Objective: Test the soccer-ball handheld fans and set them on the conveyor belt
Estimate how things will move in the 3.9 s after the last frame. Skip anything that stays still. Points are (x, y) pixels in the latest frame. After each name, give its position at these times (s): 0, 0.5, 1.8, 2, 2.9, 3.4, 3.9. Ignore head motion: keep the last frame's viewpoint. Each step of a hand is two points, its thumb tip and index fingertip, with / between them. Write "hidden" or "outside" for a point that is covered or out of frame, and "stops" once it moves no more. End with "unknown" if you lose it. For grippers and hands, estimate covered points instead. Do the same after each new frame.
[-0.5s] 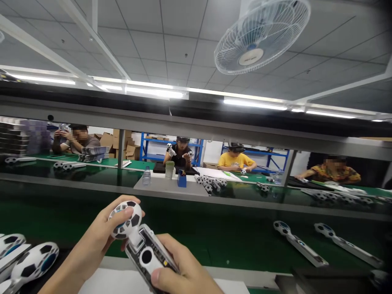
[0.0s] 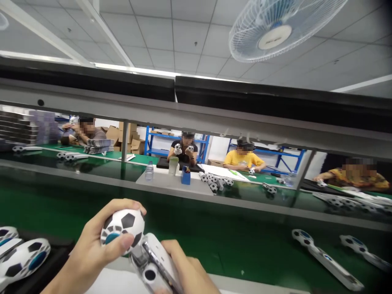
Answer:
soccer-ball handheld fan: (142, 252) (155, 247) (165, 242) (169, 240) (174, 240) (177, 239) (181, 244)
left hand: (136, 224)/(136, 209) (162, 233)/(140, 190) (159, 225)/(163, 207) (165, 232)/(176, 228) (173, 246)/(177, 225) (171, 260)/(172, 217) (178, 269)/(178, 236)
right hand: outside/(154, 254) (152, 269)/(153, 232) (163, 259)/(166, 223) (165, 258)/(169, 220) (177, 243)/(176, 222) (169, 254)/(170, 228) (168, 264)/(173, 237)

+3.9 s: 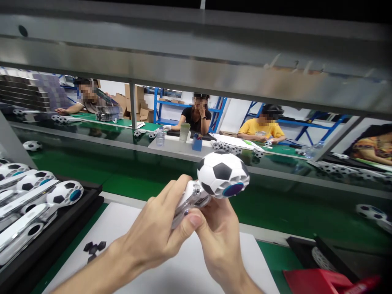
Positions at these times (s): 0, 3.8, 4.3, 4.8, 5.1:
soccer-ball handheld fan: (202, 190) hidden hidden (225, 197) (219, 194)
left hand: (200, 209)/(197, 185) (165, 190)/(166, 185) (163, 196)/(167, 190) (157, 194)/(164, 189) (158, 196)/(165, 192)

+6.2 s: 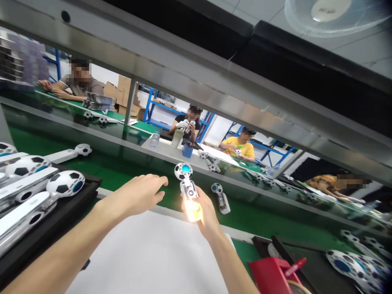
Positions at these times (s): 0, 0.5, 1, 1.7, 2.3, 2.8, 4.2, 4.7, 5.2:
soccer-ball handheld fan: (188, 191) hidden hidden hidden (241, 207) (230, 213) (233, 214) hidden hidden
left hand: (163, 190)/(166, 189) (174, 188)/(177, 190) (182, 190)/(184, 193) (186, 179)/(183, 159) (191, 184)/(190, 160) (190, 195)/(192, 171) (194, 202)/(191, 178) (205, 219)/(200, 182) (205, 217)/(205, 179)
right hand: (190, 195)/(187, 185) (198, 198)/(198, 178) (204, 216)/(207, 179) (210, 227)/(200, 180) (204, 230)/(190, 185) (204, 241)/(195, 193) (185, 239)/(183, 201) (189, 237)/(189, 200) (185, 245)/(184, 200)

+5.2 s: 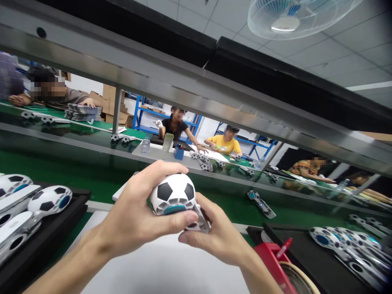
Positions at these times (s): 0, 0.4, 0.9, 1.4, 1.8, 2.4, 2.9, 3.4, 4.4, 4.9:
soccer-ball handheld fan: (183, 206) (199, 183) (198, 191) (197, 198) (185, 230) (180, 237) (187, 221) (196, 208) (226, 284) outside
left hand: (192, 210)/(189, 174) (190, 206)/(178, 178) (207, 235)/(202, 213) (201, 239)/(200, 210) (164, 191)/(170, 182) (166, 194)/(170, 190) (182, 210)/(181, 203) (179, 240)/(188, 219) (247, 280)/(241, 279) outside
right hand: (179, 241)/(175, 199) (223, 185)/(233, 165) (208, 173)/(205, 154) (207, 182)/(208, 164) (197, 217)/(198, 199) (186, 230)/(187, 214) (205, 204)/(208, 194) (229, 197)/(228, 192) (239, 222)/(221, 213) outside

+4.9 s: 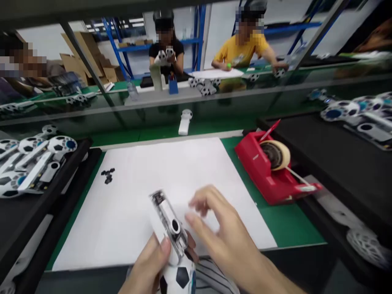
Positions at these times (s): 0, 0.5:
soccer-ball handheld fan: (173, 243) outside
left hand: (169, 235)/(185, 239) outside
right hand: (186, 220)/(187, 213) outside

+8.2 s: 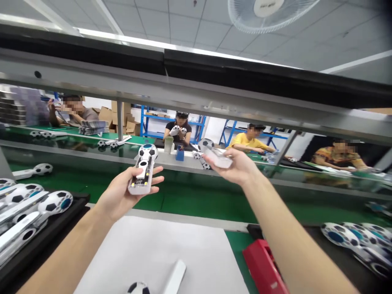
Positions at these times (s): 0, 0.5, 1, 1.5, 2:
soccer-ball handheld fan: (214, 153) (189, 178) (190, 179) (186, 181) (184, 182)
soccer-ball handheld fan: (143, 169) (139, 183) (149, 184) stops
left hand: (144, 171)/(151, 164) (143, 181)/(149, 171) (158, 190)/(157, 180) (157, 189)/(158, 178) (158, 189)/(159, 176)
right hand: (220, 155)/(213, 150) (193, 186)/(180, 178) (185, 195)/(187, 173) (183, 195)/(180, 177) (180, 189)/(180, 172)

